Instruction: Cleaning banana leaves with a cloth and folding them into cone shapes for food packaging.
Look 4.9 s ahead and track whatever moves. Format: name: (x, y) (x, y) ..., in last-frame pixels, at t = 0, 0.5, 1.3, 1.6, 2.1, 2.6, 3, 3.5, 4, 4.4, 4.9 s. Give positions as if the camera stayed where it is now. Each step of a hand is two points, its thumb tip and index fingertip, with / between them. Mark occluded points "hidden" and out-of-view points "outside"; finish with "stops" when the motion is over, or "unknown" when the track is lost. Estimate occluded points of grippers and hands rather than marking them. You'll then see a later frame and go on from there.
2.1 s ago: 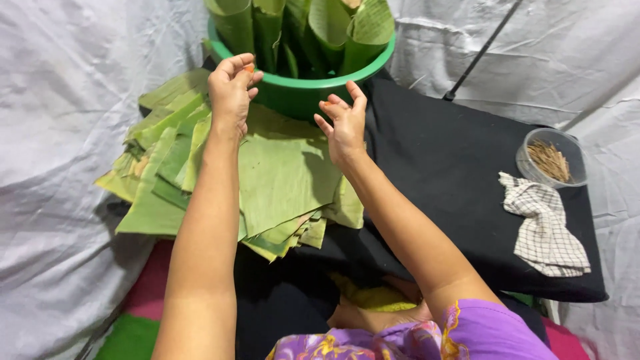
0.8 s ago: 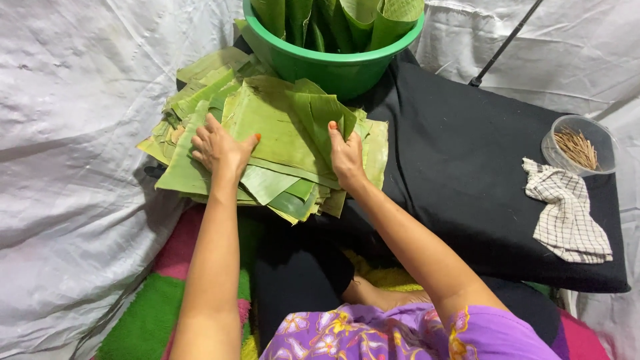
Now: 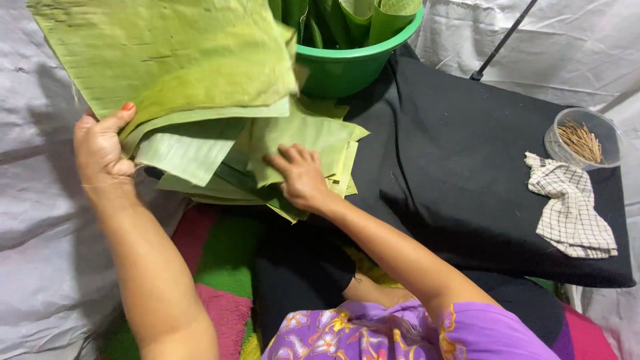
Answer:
checkered cloth: (571, 208) (571, 208) (571, 208) (571, 208) (571, 208) (571, 208) (571, 208) (571, 208) (571, 208) (571, 208) (578, 188)
yellow-green speckled banana leaf: (175, 55) (162, 32) (247, 135) (249, 137) (248, 138) (255, 141) (269, 136) (360, 130) (456, 146) (480, 161) (468, 164)
bunch of banana leaf sheets: (180, 90) (187, 84) (248, 152) (259, 139) stops
left hand: (128, 111)/(116, 97) (134, 94)/(130, 75) (208, 155)/(174, 107) (237, 162)/(211, 130) (239, 161)/(209, 125) (233, 153)/(193, 122) (211, 142)/(210, 133) (297, 139)/(301, 125) (388, 146)/(397, 138) (411, 158)/(416, 150) (411, 159)/(406, 136)
right hand: (285, 183)/(269, 156) (265, 200)/(256, 165) (343, 161)/(347, 141) (325, 155)/(323, 128) (311, 154)/(320, 129) (312, 160)/(313, 155) (332, 155)/(333, 154) (425, 158)/(429, 156) (519, 182)/(523, 179) (550, 194)/(552, 188) (606, 176)/(606, 159)

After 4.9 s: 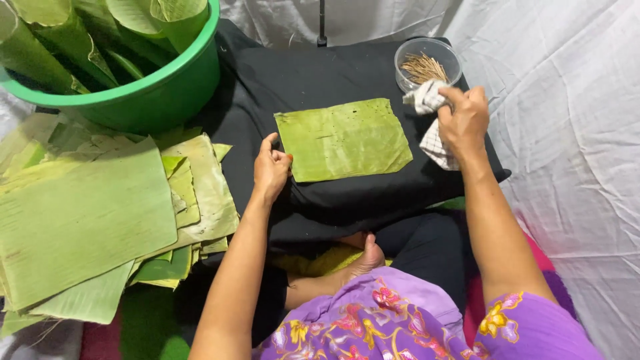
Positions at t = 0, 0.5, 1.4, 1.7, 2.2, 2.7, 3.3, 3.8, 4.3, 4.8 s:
checkered cloth: (436, 122) (336, 155) (392, 149) (436, 143) (427, 154) (428, 145) (325, 168) (392, 138) (355, 159) (332, 162)
yellow-green speckled banana leaf: (342, 140) (346, 139) (332, 141) (336, 135) (330, 121) (346, 160) (352, 159) (340, 160) (343, 159) (353, 158)
left hand: (287, 159)/(275, 138) (290, 163)/(292, 152) (288, 160)/(293, 146) (282, 157)/(291, 137) (273, 141)/(255, 122) (281, 166)/(295, 171) (286, 168)/(295, 171) stops
right hand: (445, 108)/(439, 93) (308, 153)/(299, 131) (384, 138)/(365, 129) (412, 127)/(408, 110) (396, 99)/(395, 78) (419, 140)/(414, 120) (315, 157)/(308, 140) (382, 124)/(362, 115) (342, 148)/(324, 137) (312, 160)/(296, 149)

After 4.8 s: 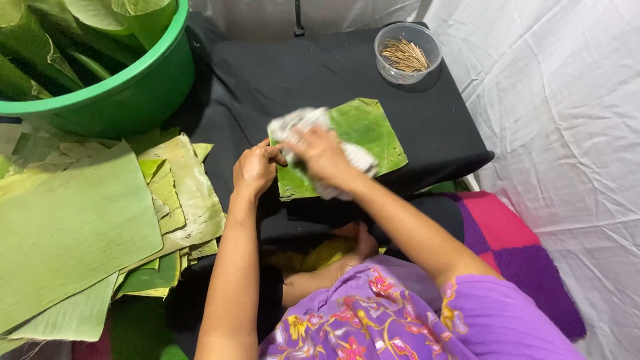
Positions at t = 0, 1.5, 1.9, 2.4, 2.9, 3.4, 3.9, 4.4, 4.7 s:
checkered cloth: (322, 152) (443, 125) (446, 123) (446, 123) (446, 123) (440, 125) (371, 113) (392, 129) (450, 119)
yellow-green speckled banana leaf: (342, 148) (334, 148) (335, 148) (336, 142) (342, 135) (334, 135) (327, 145) (326, 142) (323, 132)
left hand: (273, 164)/(288, 166) (273, 162)/(285, 164) (272, 160)/(286, 165) (268, 154)/(282, 155) (266, 140)/(262, 130) (281, 161)/(278, 152) (279, 148)/(272, 145) (275, 155)/(271, 142) (266, 149)/(267, 138)
right hand: (301, 152)/(283, 142) (402, 108)/(391, 103) (374, 99)/(368, 102) (384, 86)/(383, 88) (404, 88)/(402, 90) (407, 117)/(412, 88) (371, 117)/(352, 101) (377, 133)/(359, 107) (403, 109)/(400, 94)

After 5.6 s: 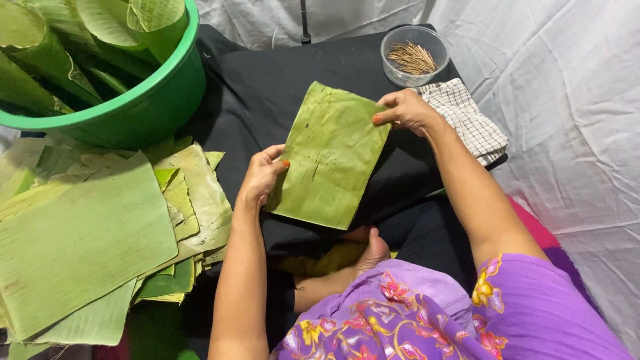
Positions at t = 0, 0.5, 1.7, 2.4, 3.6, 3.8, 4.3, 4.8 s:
left hand: (285, 165)/(287, 146) (287, 151)/(287, 146) (281, 154)/(288, 146) (285, 151)/(287, 144) (289, 152)/(292, 142) (287, 154)/(292, 140) (292, 155)/(290, 144) (286, 152)/(285, 139)
right hand: (374, 122)/(375, 111) (373, 110)/(376, 102) (338, 144)/(339, 141) (338, 145)/(340, 140) (343, 142)/(350, 136) (345, 141)/(351, 133) (351, 138)/(359, 123) (348, 145)/(350, 130)

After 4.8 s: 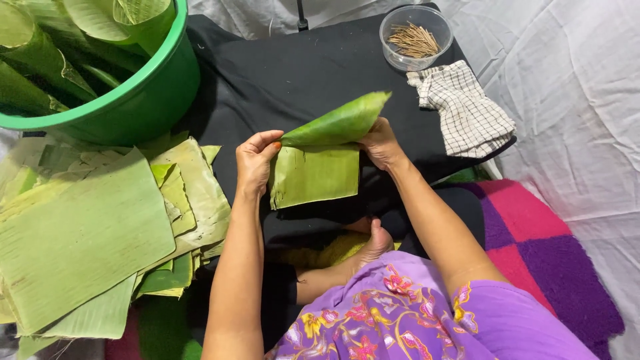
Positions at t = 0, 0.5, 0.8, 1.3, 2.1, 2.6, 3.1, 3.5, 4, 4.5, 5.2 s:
yellow-green speckled banana leaf: (323, 146) (327, 158) (328, 154) (321, 154) (312, 152) (314, 153) (315, 150) (318, 146) (328, 160) (318, 122) (340, 143)
left hand: (281, 145)/(280, 132) (275, 145)/(280, 138) (280, 143)/(274, 135) (276, 138)/(267, 125) (268, 137)/(264, 126) (275, 142)/(270, 132) (283, 144)/(280, 136) (281, 145)/(279, 136) (306, 172)/(313, 163) (302, 156)/(298, 125) (318, 171)/(314, 134)
right hand: (345, 135)/(347, 121) (343, 145)/(345, 133) (346, 128)/(347, 107) (341, 140)/(343, 133) (339, 141)/(336, 129) (342, 137)/(339, 120) (350, 140)/(346, 124) (347, 132)/(346, 116) (350, 140)/(345, 130) (374, 109)/(355, 97) (351, 126)/(350, 108)

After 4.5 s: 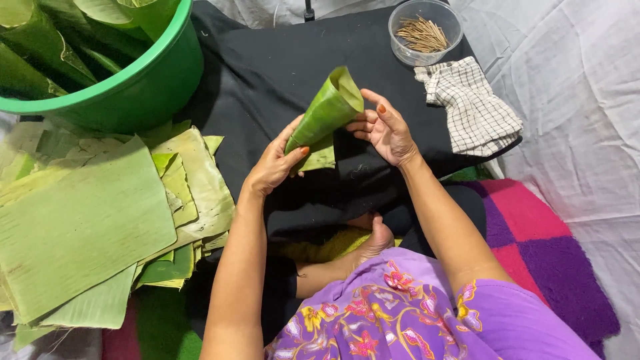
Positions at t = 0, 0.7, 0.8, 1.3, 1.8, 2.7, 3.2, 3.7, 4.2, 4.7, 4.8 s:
yellow-green speckled banana leaf: (324, 115) (346, 137) (346, 134) (300, 90) (303, 97) (296, 124) (283, 124) (288, 128) (289, 127) stops
left hand: (307, 150)/(303, 118) (323, 165)/(319, 128) (321, 165)/(321, 135) (298, 139)/(282, 110) (301, 131)/(279, 98) (313, 140)/(282, 120) (300, 134)/(283, 127) (307, 148)/(299, 136) (309, 147)/(301, 135) (309, 146)/(299, 134) (313, 143)/(303, 132)
right hand: (382, 103)/(362, 91) (358, 120)/(357, 101) (361, 115)/(360, 92) (370, 107)/(357, 97) (326, 112)/(333, 82) (307, 108)/(300, 127) (308, 142)/(302, 118) (306, 163)/(304, 122) (313, 151)/(305, 125) (326, 144)/(320, 120) (333, 139)/(328, 118)

